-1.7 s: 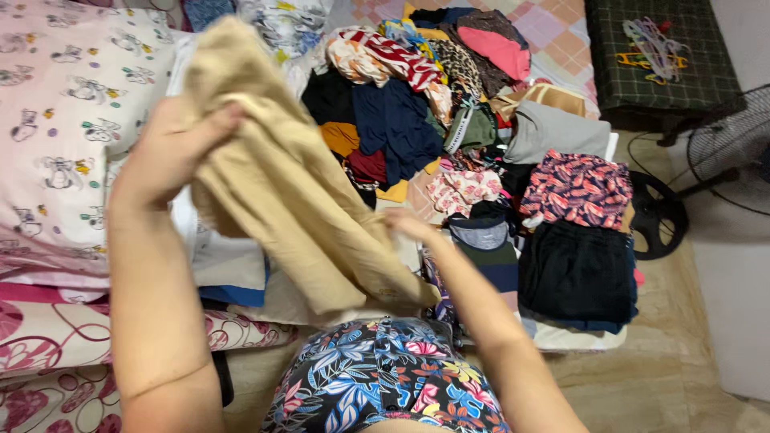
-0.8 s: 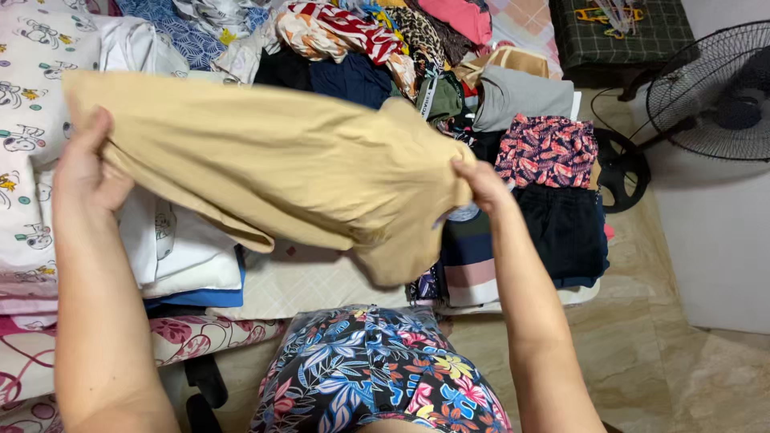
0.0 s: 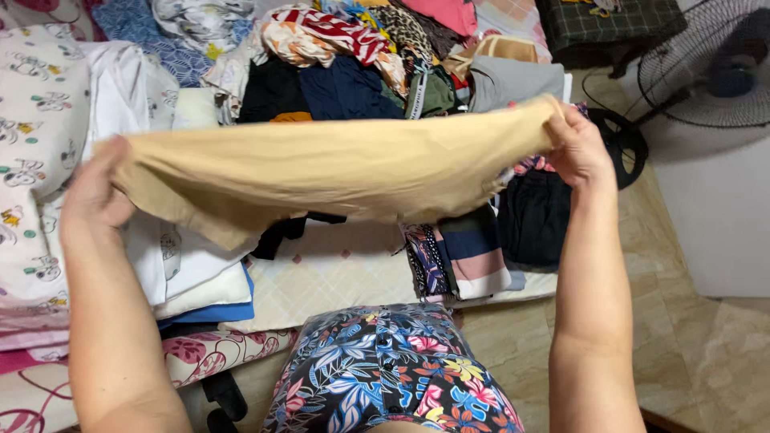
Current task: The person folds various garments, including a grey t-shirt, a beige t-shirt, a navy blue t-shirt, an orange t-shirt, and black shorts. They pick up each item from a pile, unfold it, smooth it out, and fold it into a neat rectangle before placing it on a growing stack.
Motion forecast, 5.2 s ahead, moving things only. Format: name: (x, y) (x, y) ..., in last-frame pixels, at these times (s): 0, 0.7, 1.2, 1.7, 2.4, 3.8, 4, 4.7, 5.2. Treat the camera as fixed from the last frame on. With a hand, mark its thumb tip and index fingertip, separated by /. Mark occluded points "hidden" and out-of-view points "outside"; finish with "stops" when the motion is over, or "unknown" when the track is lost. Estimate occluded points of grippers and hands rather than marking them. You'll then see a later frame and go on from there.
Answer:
beige printed t-shirt: (331, 168) (522, 124) (591, 100) (501, 194) (482, 182) (506, 174) (500, 182) (487, 200) (502, 190)
left hand: (125, 141)/(137, 140) (342, 89)/(340, 87) (403, 149)/(377, 123) (392, 264)/(374, 250) (520, 170)/(504, 158) (549, 187)/(552, 186) (545, 225)/(548, 216) (454, 167)/(452, 152) (434, 172)/(421, 163)
right hand: (541, 122)/(531, 117) (751, 50)/(769, 41) outside (634, 211)/(639, 209) (552, 156)/(554, 147) (591, 188)/(581, 189) (589, 207)/(579, 207) (548, 155)/(555, 158) (561, 138)/(559, 135)

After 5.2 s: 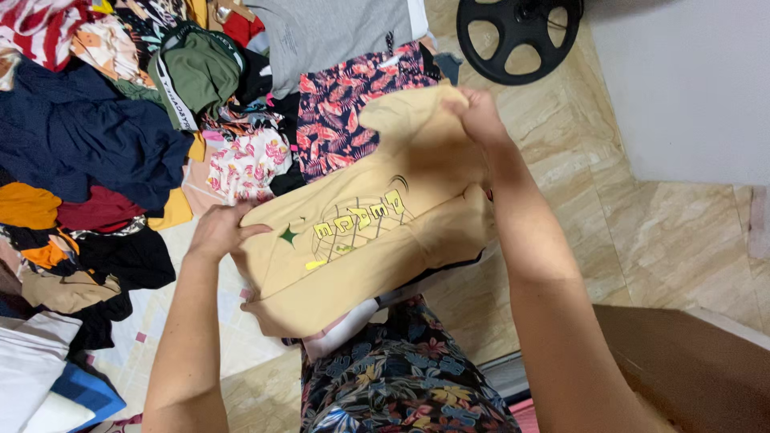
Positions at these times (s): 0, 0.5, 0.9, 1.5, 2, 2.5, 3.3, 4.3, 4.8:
beige printed t-shirt: (367, 223) (360, 258) (348, 275) (364, 272) (363, 276) (363, 275) (360, 272) (342, 280) (301, 294)
left hand: (267, 229)/(250, 215) (234, 345)/(238, 319) (408, 241)/(386, 214) (416, 265)/(419, 243) (413, 265)/(411, 228) (416, 267)/(412, 229) (411, 279)/(433, 238) (214, 321)/(250, 293) (279, 318)/(271, 293)
right hand: (442, 102)/(440, 94) (505, 219)/(500, 213) (471, 210)/(470, 213) (468, 226)/(466, 220) (464, 209)/(463, 204) (470, 209)/(474, 191) (448, 244)/(444, 229) (394, 272)/(394, 244) (337, 278)/(330, 259)

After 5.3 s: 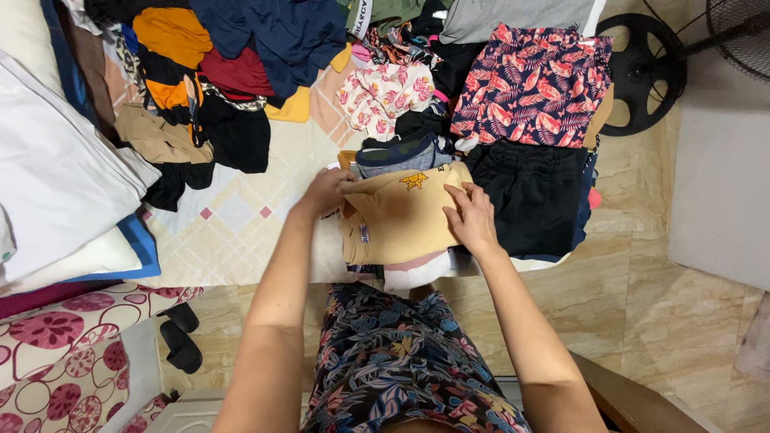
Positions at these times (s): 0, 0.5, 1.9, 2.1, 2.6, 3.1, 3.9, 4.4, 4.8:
beige printed t-shirt: (404, 216) (398, 218) (415, 115) (486, 0) outside outside stops
navy blue t-shirt: (277, 36) (277, 36) (277, 36) (277, 36) (277, 36) (277, 36) (275, 88) (357, 243) (261, 404)
left hand: (348, 191)/(355, 183) (334, 175)/(336, 178) (329, 172)/(316, 155) (343, 186)/(331, 166) (354, 219)/(349, 203) (295, 227)/(292, 214) (342, 200)/(276, 100) (286, 213)/(297, 193) (219, 425)/(241, 372)
right hand: (446, 211)/(448, 187) (446, 211)/(445, 189) (451, 115)/(432, 98) (543, 21)/(525, 4) (542, 44)/(558, 15) (327, 99)/(321, 88) (327, 32)/outside (403, 242)/(463, 114) (347, 251)/(343, 193)

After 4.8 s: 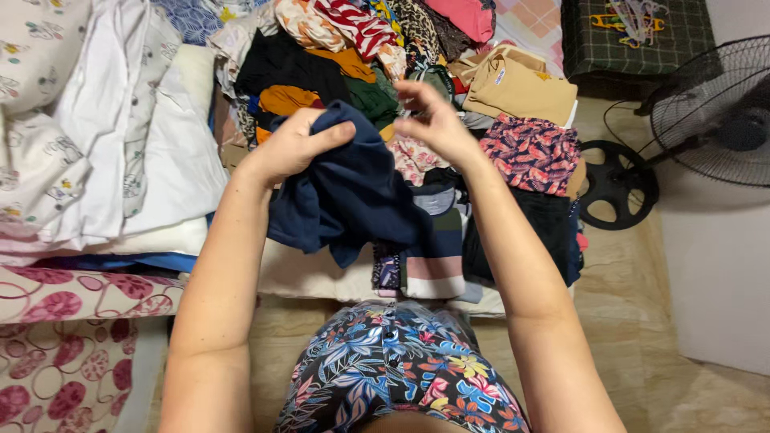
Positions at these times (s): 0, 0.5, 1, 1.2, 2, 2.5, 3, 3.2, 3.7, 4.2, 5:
navy blue t-shirt: (343, 186) (266, 152) (254, 103) (246, 102) (252, 142) (298, 182) (321, 167) (337, 146) (279, 152) (250, 110) (283, 193)
left hand: (349, 129)/(351, 134) (207, 74)/(183, 2) (202, 82)/(150, 34) (226, 86)/(172, 47) (202, 133)/(144, 99) (252, 119)/(260, 125) (269, 189)/(270, 176) (313, 209)/(307, 201) (54, 114)/(61, 105) outside (249, 103)/(244, 89)
right hand: (398, 128)/(400, 98) (354, 172)/(357, 154) (356, 103)/(355, 101) (277, 158)/(302, 95) (327, 43)/(319, 33) (274, 122)/(272, 95) (339, 96)/(320, 79) (308, 54)/(287, 27) (440, 71)/(425, 47) (442, 30)/(426, 9) (325, 206)/(326, 176)

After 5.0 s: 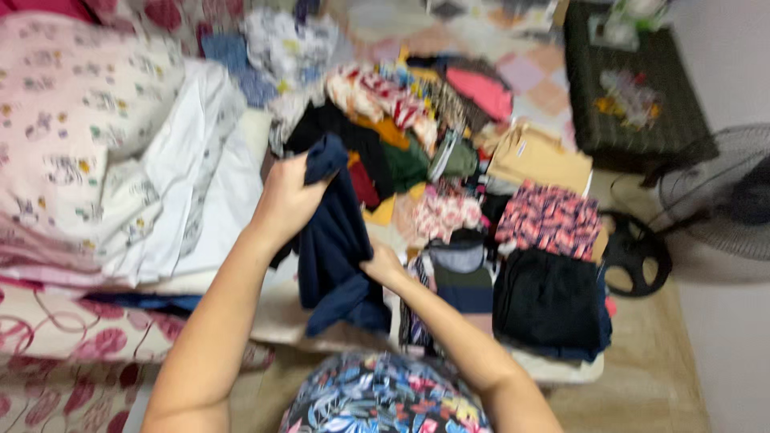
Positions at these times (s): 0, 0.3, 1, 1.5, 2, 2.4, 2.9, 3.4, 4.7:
navy blue t-shirt: (334, 247) (316, 243) (305, 243) (332, 217) (376, 203) (421, 197) (533, 141) (499, 248) (485, 242)
left hand: (333, 168)/(328, 157) (243, 159)/(238, 178) (189, 190)/(197, 189) (164, 187)/(167, 196) (210, 165)/(218, 168) (257, 122)/(240, 104) (378, 87)/(360, 70) (388, 282)/(374, 266) (502, 282)/(510, 280)
right hand: (363, 261)/(365, 234) (444, 266)/(435, 257) (425, 225)/(420, 228) (514, 154)/(502, 159) (561, 167)/(550, 165) (665, 177)/(682, 168) outside (615, 289)/(614, 286) (562, 285)/(561, 285)

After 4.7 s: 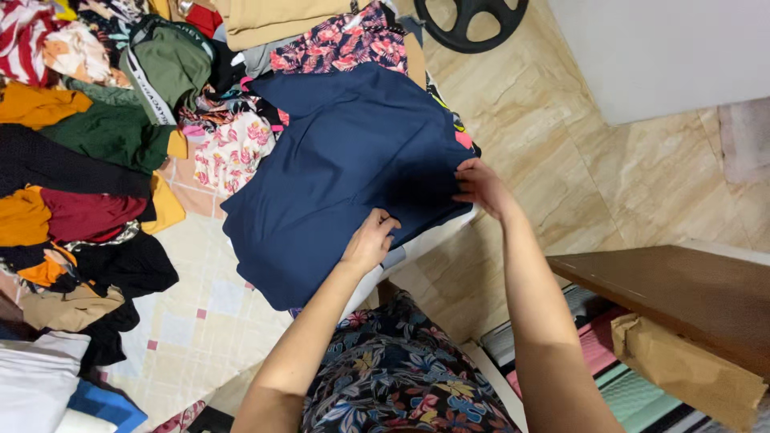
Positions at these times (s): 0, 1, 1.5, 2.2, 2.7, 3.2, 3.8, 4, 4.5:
navy blue t-shirt: (343, 180) (349, 192) (351, 181) (393, 225) (395, 232) (396, 229) (394, 228) stops
left hand: (390, 232)/(397, 222) (278, 198)/(265, 185) (224, 239)/(216, 230) (391, 237)/(377, 226) (384, 225)/(380, 220) (400, 245)/(382, 223) (398, 230)/(385, 212) (418, 247)/(424, 223) (424, 263)/(432, 219)
right hand: (462, 168)/(461, 164) (375, 69)/(383, 71) (398, 49)/(403, 52) (460, 186)/(458, 178) (466, 179)/(463, 177) (465, 183)/(469, 186) (484, 143)/(485, 135) (490, 196)/(488, 192) (477, 181)/(482, 184)

